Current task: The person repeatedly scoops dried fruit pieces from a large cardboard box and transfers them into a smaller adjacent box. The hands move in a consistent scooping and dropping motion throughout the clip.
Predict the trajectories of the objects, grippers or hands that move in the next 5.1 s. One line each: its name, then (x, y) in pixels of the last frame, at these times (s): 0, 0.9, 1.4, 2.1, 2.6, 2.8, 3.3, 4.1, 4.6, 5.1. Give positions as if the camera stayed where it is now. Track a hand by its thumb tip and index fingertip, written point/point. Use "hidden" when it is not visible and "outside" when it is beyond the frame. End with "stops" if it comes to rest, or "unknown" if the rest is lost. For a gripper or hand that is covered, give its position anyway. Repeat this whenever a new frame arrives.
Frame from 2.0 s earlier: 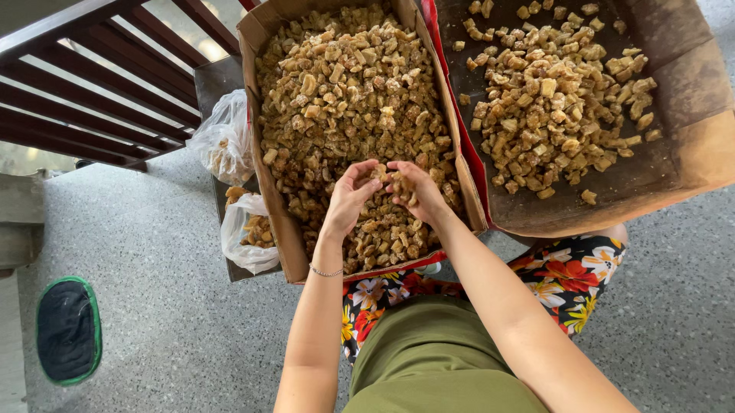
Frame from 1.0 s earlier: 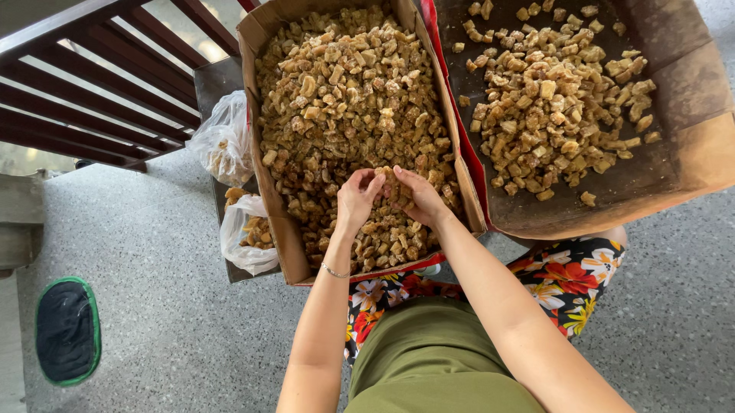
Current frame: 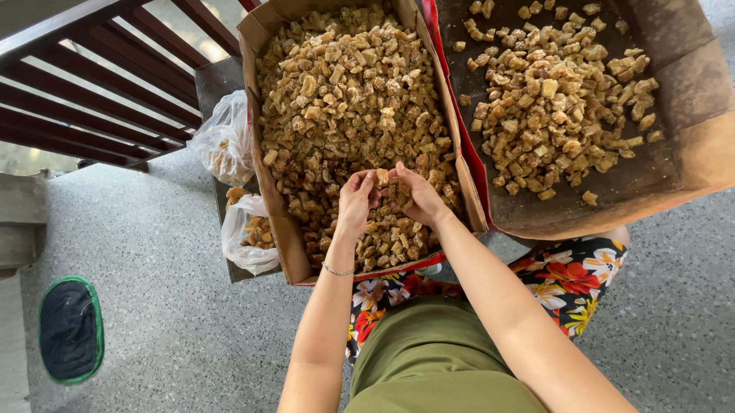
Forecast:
handful of dried fruit pieces: (389, 182) (422, 171) (414, 178) (414, 175) (413, 176) (410, 177) (417, 174) hidden hidden hidden
handful of dried fruit pieces: hidden hidden hidden hidden hidden hidden hidden hidden (398, 190) (415, 185)
left hand: (370, 172)/(378, 173) (378, 244)/(374, 224) (398, 197)/(410, 161) (394, 179)/(390, 141) (396, 159)/(402, 143) (365, 168)/(367, 152) (361, 225)/(329, 205) (354, 229)/(328, 209) (409, 211)/(390, 172) (395, 177)/(400, 160)
right hand: (401, 162)/(388, 175) (438, 155)/(417, 145) (430, 156)/(402, 147) (430, 160)/(399, 153) (424, 159)/(401, 158) (428, 158)/(401, 159) (430, 157)/(411, 151) (500, 74)/(486, 84) (419, 161)/(399, 163) (425, 157)/(398, 157)

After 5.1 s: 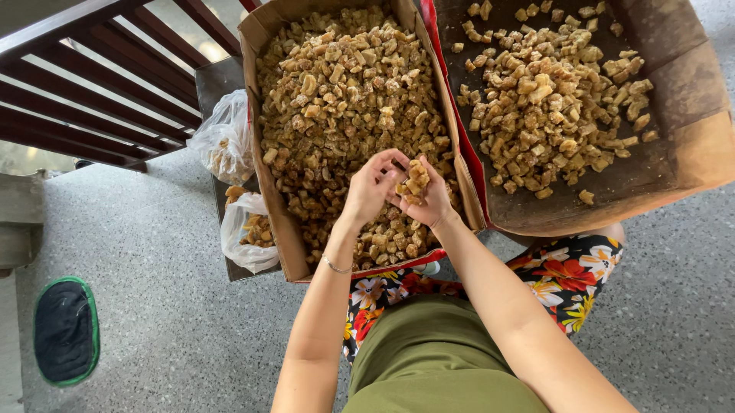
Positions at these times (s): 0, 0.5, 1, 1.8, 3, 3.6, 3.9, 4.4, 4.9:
handful of dried fruit pieces: (413, 184) (408, 181) (402, 181) (413, 178) (408, 178) (409, 179) (409, 175) (398, 182) (397, 185)
left hand: (394, 176)/(398, 159) (399, 180)/(390, 165) (392, 180)/(390, 162) (404, 172)/(399, 153) (394, 201)/(393, 182) (393, 187)/(391, 171) (416, 184)/(411, 167) (386, 176)/(383, 161) (380, 168)/(381, 168)
right hand: (424, 156)/(396, 156) (415, 165)/(400, 159) (405, 168)/(398, 166) (437, 153)/(404, 151) (440, 152)/(404, 150) (432, 153)/(400, 151) (423, 156)/(403, 162) (403, 167)/(396, 171) (401, 170)/(395, 174)

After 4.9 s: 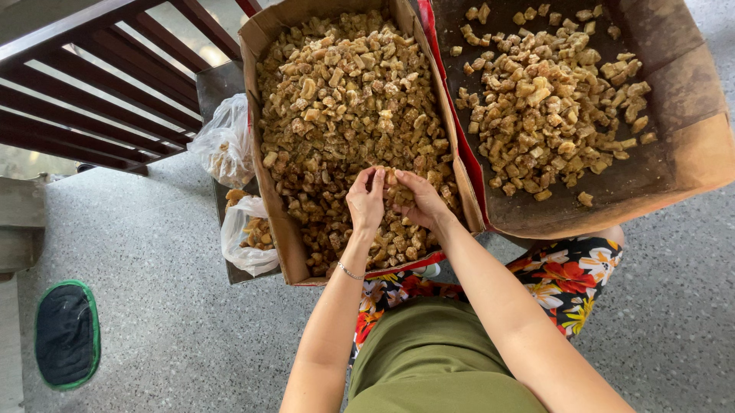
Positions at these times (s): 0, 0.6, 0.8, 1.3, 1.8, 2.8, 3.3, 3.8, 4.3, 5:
handful of dried fruit pieces: (396, 187) (416, 183) (404, 180) (395, 183) (395, 182) (402, 180) (412, 183) (500, 133) hidden hidden
left hand: (380, 170)/(380, 170) (403, 175)/(402, 162) (376, 168)/(383, 156) (373, 169)/(377, 170) (375, 172)/(381, 167) (364, 170)/(381, 165) (381, 187)/(392, 165) (375, 205)/(361, 180) (405, 245)/(387, 208) (379, 171)/(392, 172)
right hand: (400, 172)/(394, 176) (440, 154)/(401, 153) (431, 156)/(406, 155) (408, 166)/(389, 169) (399, 172)/(390, 174) (414, 160)/(399, 170) (420, 160)/(405, 164) (503, 115)/(494, 113) (505, 120)/(515, 101) (413, 160)/(384, 170)

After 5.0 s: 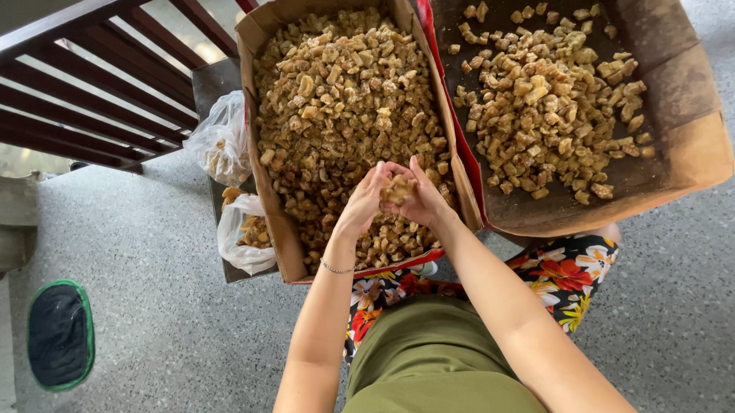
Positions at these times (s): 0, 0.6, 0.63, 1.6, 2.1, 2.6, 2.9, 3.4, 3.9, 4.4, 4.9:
handful of dried fruit pieces: (397, 189) (405, 187) (406, 187) (413, 177) (546, 131) hidden hidden hidden hidden hidden hidden
handful of dried fruit pieces: hidden hidden hidden hidden hidden hidden (381, 201) (392, 187) (385, 188) (388, 185) (387, 196)
left hand: (380, 167)/(394, 168) (398, 173)/(402, 159) (398, 172)/(402, 158) (373, 179)/(372, 159) (413, 234)/(393, 195) (401, 235)/(393, 215) (392, 201)/(384, 190) (361, 152)/(370, 156) (344, 170)/(358, 167) (367, 191)/(357, 166) (363, 177)/(373, 170)
right hand: (415, 156)/(385, 166) (428, 151)/(392, 157) (428, 151)/(393, 157) (420, 158)/(409, 153) (563, 109)/(562, 109) (494, 125)/(498, 114) (411, 156)/(396, 158) (421, 154)/(393, 165) (405, 160)/(383, 166) (409, 162)/(398, 165) (404, 167)/(374, 172)

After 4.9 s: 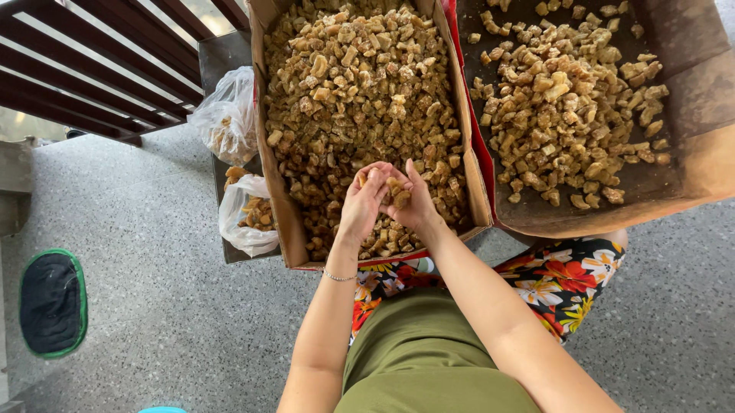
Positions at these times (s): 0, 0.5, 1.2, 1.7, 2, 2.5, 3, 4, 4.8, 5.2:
handful of dried fruit pieces: (394, 189) (399, 188) (404, 180) (403, 182) (405, 181) (402, 180) (404, 184) (404, 182) (603, 65) hidden
left hand: (372, 170)/(382, 163) (393, 171)/(384, 161) (406, 246)/(397, 206) (407, 247)/(394, 223) (402, 232)/(392, 210) (360, 194)/(359, 177) (388, 188)/(400, 156) (359, 188)/(357, 166) (357, 218)/(328, 187) (356, 215)/(330, 187)
right hand: (413, 161)/(382, 165) (413, 164)/(391, 163) (424, 160)/(405, 155) (423, 159)/(405, 154) (424, 158)/(405, 156) (428, 157)/(403, 154) (424, 159)/(395, 159) (424, 157)/(403, 154) (673, 25)/(645, 42) (503, 83)/(498, 93)

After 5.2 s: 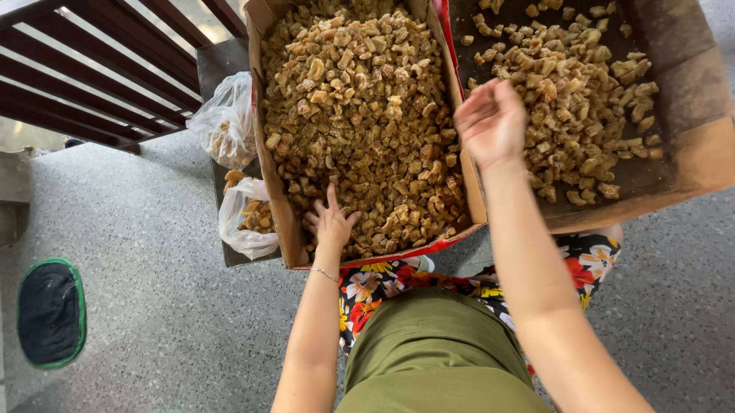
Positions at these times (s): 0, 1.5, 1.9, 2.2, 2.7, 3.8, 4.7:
handful of dried fruit pieces: hidden (406, 183) (420, 180) (416, 181) (409, 185) (403, 183) (416, 178)
left hand: (356, 214)/(331, 185) (370, 183)/(373, 160) (398, 234)/(385, 203) (367, 226)/(361, 206) (370, 198)/(374, 180) (384, 190)/(377, 164) (421, 236)/(423, 195)
right hand: (501, 82)/(497, 91) (422, 159)/(393, 157) (424, 161)/(415, 157) (429, 159)/(406, 156) (428, 161)/(404, 161) (440, 159)/(402, 158) (446, 152)/(413, 148)

